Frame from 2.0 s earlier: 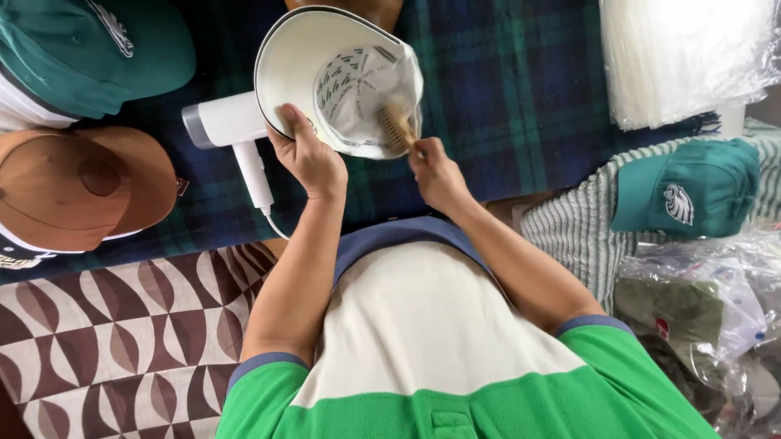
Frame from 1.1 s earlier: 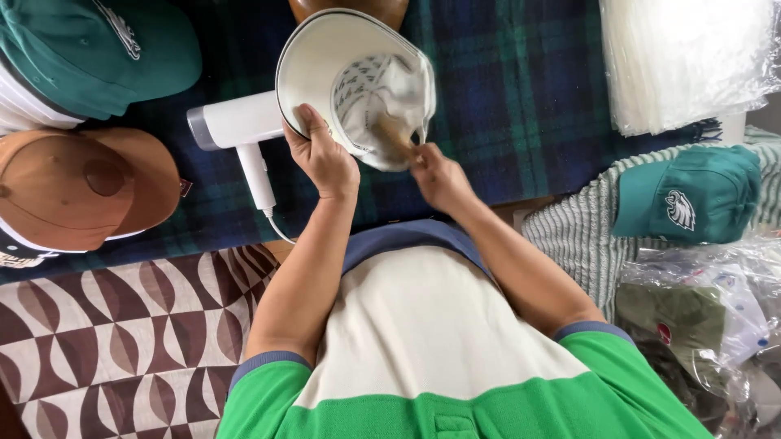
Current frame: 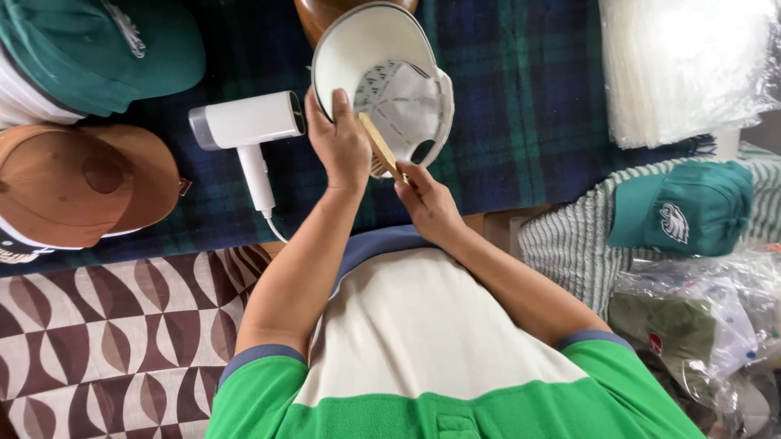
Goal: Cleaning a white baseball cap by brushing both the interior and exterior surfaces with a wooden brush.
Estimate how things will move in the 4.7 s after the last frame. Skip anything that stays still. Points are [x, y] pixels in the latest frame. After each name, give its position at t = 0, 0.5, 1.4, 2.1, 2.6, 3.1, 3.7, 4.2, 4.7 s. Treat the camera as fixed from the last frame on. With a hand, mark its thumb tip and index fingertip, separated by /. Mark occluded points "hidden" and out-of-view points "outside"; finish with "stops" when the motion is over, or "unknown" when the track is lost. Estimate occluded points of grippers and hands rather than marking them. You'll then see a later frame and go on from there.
white baseball cap: [384, 88] [378, 79] [406, 90] [392, 98] [393, 103] [364, 96] [394, 140] [403, 118] [402, 124]
wooden brush: [382, 150] [441, 114] [406, 137] [401, 145] [396, 189] [428, 132] [426, 124] [430, 117] [398, 135]
left hand: [341, 91]/[328, 78] [325, 74]/[305, 46] [379, 41]/outside [377, 42]/outside [365, 47]/[366, 5] [311, 113]/[280, 95] [350, 156]/[346, 147] [365, 163]/[366, 162] [365, 168]/[367, 174]
right hand: [400, 183]/[398, 167] [452, 153]/[458, 132] [432, 162]/[419, 147] [445, 164]/[426, 154] [422, 197]/[418, 184] [448, 166]/[449, 145] [440, 156]/[443, 131] [434, 151]/[438, 142] [414, 161]/[418, 151]

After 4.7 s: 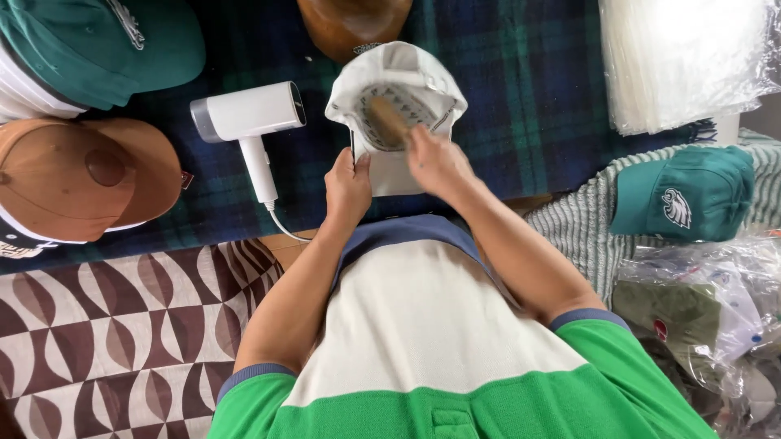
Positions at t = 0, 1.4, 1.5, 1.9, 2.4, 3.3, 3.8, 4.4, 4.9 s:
white baseball cap: [395, 113] [397, 101] [396, 111] [400, 100] [398, 126] [379, 116] [376, 91] [374, 82] [367, 79]
wooden brush: [392, 123] [388, 127] [421, 102] [383, 114] [428, 109] [433, 56] [442, 7] [402, 103] [412, 130]
left hand: [360, 159]/[362, 164] [355, 142]/[355, 140] [350, 149]/[351, 144] [357, 151]/[356, 150] [355, 144]/[355, 137] [354, 81]/[340, 92] [342, 115]/[303, 84] [333, 89]/[329, 76] [332, 85]/[318, 70]
right hand: [409, 149]/[412, 139] [415, 153]/[410, 142] [432, 145]/[428, 132] [409, 147]/[408, 130] [437, 141]/[435, 132] [437, 107]/[444, 95] [410, 48]/[429, 43] [418, 148]/[415, 121] [415, 163]/[415, 143]

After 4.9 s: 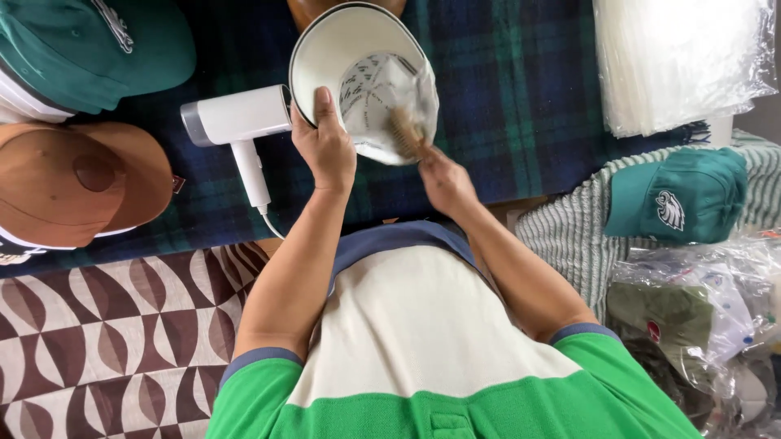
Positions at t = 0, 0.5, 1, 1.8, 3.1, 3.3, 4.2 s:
white baseball cap: [364, 83] [389, 76] [388, 69] [396, 116] [390, 125] [381, 109] outside
wooden brush: [410, 133] [385, 147] [409, 123] [389, 83] [464, 115] stops
left hand: [328, 89]/[314, 73] [341, 71]/[332, 53] [343, 40]/[343, 23] [361, 153]/[343, 91] [356, 207]/[380, 196] [329, 182]/[332, 151] outside
right hand: [412, 167]/[413, 146] [405, 164]/[395, 141] [432, 151]/[418, 127] [419, 133]/[418, 106] [450, 61]/[440, 47] [443, 61]/[434, 40] outside

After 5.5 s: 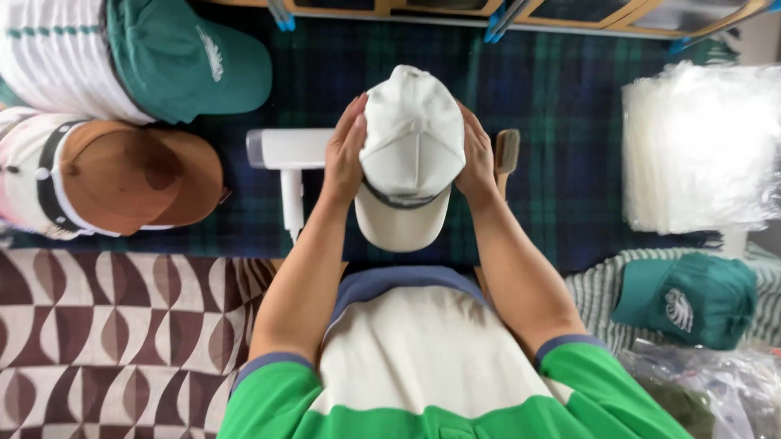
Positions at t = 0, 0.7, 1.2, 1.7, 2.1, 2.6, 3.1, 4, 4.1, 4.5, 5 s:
wooden brush: [505, 162] [505, 162] [505, 162] [505, 162] [505, 162] [505, 162] [505, 162] [414, 152] [405, 132] [480, 131] [479, 117]
left hand: [349, 114]/[353, 95] [355, 188]/[359, 187] [343, 148]/[346, 130] [394, 93]/[395, 89] [375, 77]/[371, 95] [363, 163]/[345, 138] [405, 100]/[392, 89] [359, 138]/[352, 117] [358, 136]/[352, 116] [356, 188]/[365, 198] [378, 152]/[364, 130]
right hand: [470, 107]/[459, 90] [433, 198]/[438, 183] [463, 124]/[448, 116] [430, 91]/[418, 89] [451, 81]/[432, 88] [460, 163]/[468, 133] [429, 107]/[428, 89] [451, 168]/[444, 145] [436, 157]/[424, 133] [486, 152]/[488, 144] [482, 150]/[483, 136]

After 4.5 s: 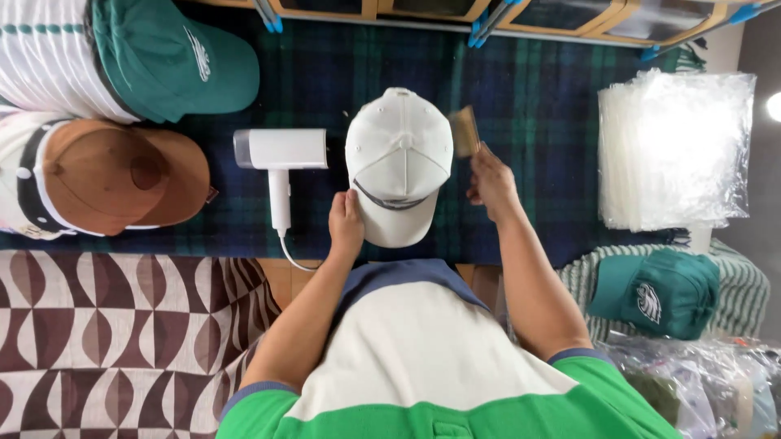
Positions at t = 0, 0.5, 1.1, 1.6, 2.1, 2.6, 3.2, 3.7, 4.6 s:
wooden brush: [467, 138] [465, 124] [455, 96] [463, 168] [468, 159] [455, 165] [444, 126] [462, 158] [441, 195]
left hand: [348, 191]/[357, 201] [370, 156]/[357, 135] [379, 110]/[377, 94] [377, 99]/[380, 97] [375, 99]/[381, 101] [372, 96]/[379, 98] [376, 96]/[380, 94] [375, 99]/[380, 96] [376, 98]/[382, 110]
right hand: [473, 158]/[475, 150] [469, 156]/[470, 142] [480, 126]/[476, 111] [469, 193]/[471, 179] [467, 192]/[467, 175] [465, 181]/[467, 169] [451, 126]/[454, 140] [472, 189]/[472, 174] [446, 224]/[442, 223]

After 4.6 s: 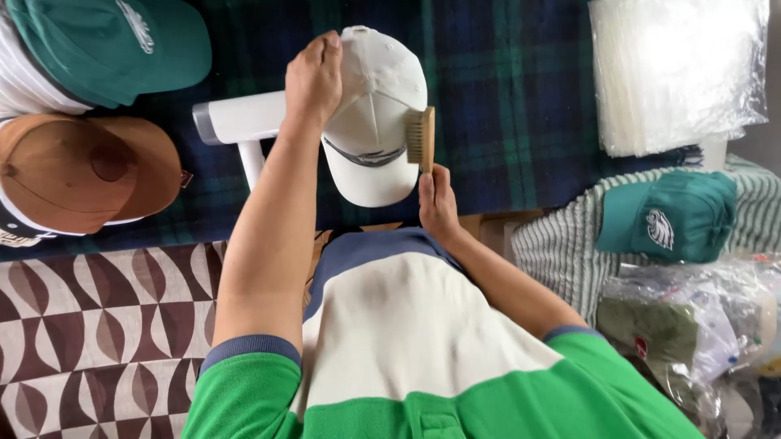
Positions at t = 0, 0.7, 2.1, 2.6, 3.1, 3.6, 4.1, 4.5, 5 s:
white baseball cap: [373, 116] [376, 117] [359, 123] [368, 121] [368, 120] [367, 119] [362, 115] stops
wooden brush: [425, 146] [471, 47] [367, 42] [298, 87] [302, 139] [299, 76] [309, 36] [323, 34] [301, 156]
left hand: [332, 42]/[343, 56] [329, 60]/[321, 40] [332, 38]/[320, 58] [289, 112]/[301, 133] [294, 163]/[314, 181] [288, 103]/[297, 127] [295, 29]/[287, 59] [307, 44]/[301, 55] [293, 173]/[314, 199]
right hand: [433, 176]/[430, 176] [457, 95]/[455, 104] [393, 88]/[392, 84] [406, 68]/[404, 51] [404, 70]/[403, 50] [405, 68]/[403, 50] [406, 70]/[405, 49] [408, 66]/[409, 55] [411, 52]/[403, 48]

